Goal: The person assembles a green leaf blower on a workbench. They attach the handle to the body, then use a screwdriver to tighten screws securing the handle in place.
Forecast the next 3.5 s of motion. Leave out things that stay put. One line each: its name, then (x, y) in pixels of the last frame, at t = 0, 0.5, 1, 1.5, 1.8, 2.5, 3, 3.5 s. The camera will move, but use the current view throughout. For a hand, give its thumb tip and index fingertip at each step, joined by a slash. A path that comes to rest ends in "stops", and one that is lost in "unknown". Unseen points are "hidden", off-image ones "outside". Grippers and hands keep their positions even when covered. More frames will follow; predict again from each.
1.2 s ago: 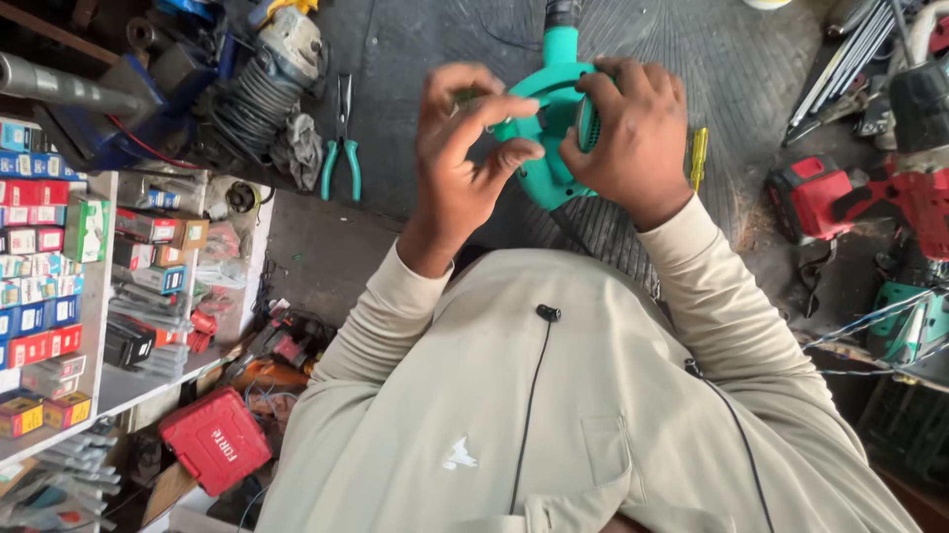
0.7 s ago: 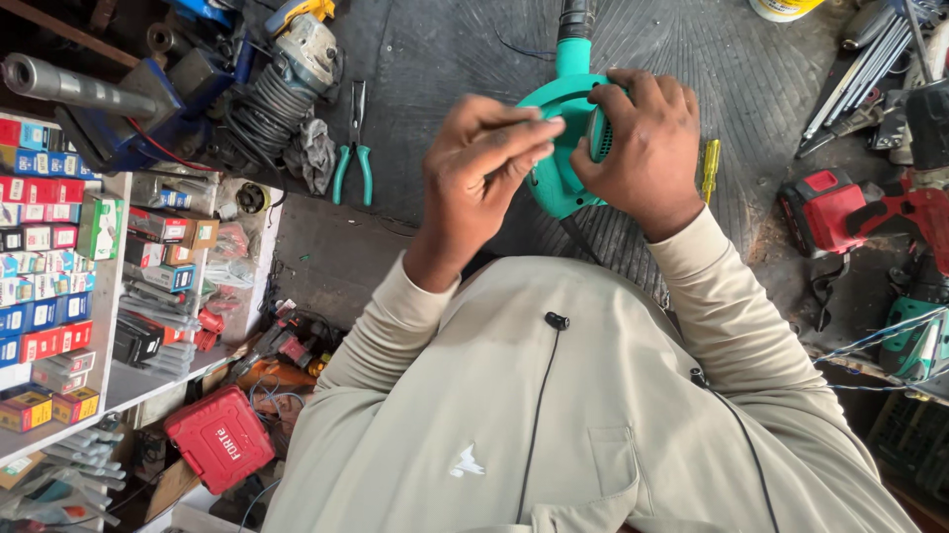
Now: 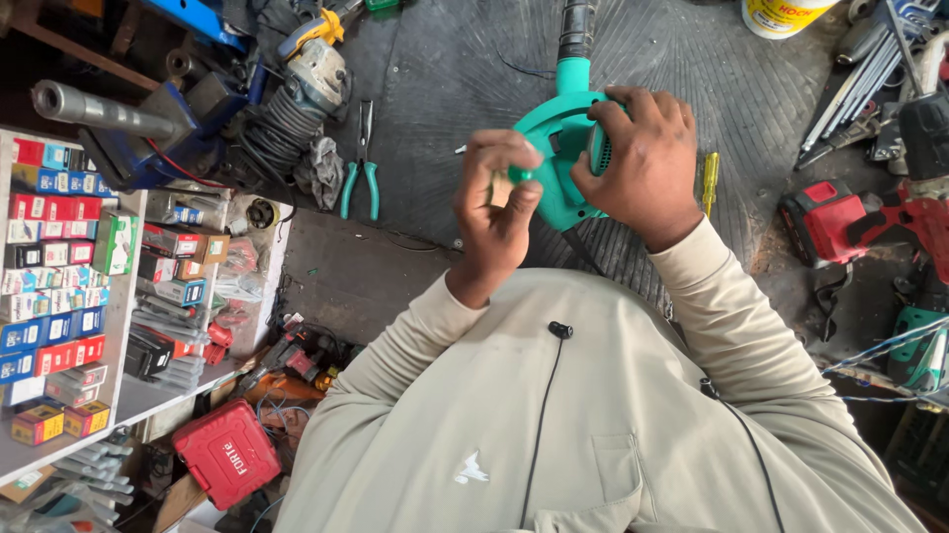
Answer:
green-handled screwdriver: (517, 176) (512, 186) (497, 201) (520, 178) hidden hidden hidden (489, 165)
left hand: (528, 174)/(531, 161) (518, 194)/(532, 178) (517, 201)/(521, 184) (534, 178)/(533, 160) (536, 180)/(543, 199) (545, 205)/(539, 221) (491, 219)/(500, 232) (508, 212)/(507, 215)
right hand: (586, 153)/(597, 117) (574, 159)/(581, 116) (588, 154)/(598, 119) (588, 154)/(598, 118) (591, 157)/(601, 118) (590, 169)/(598, 129) (589, 158)/(608, 114) (602, 172)/(621, 120)

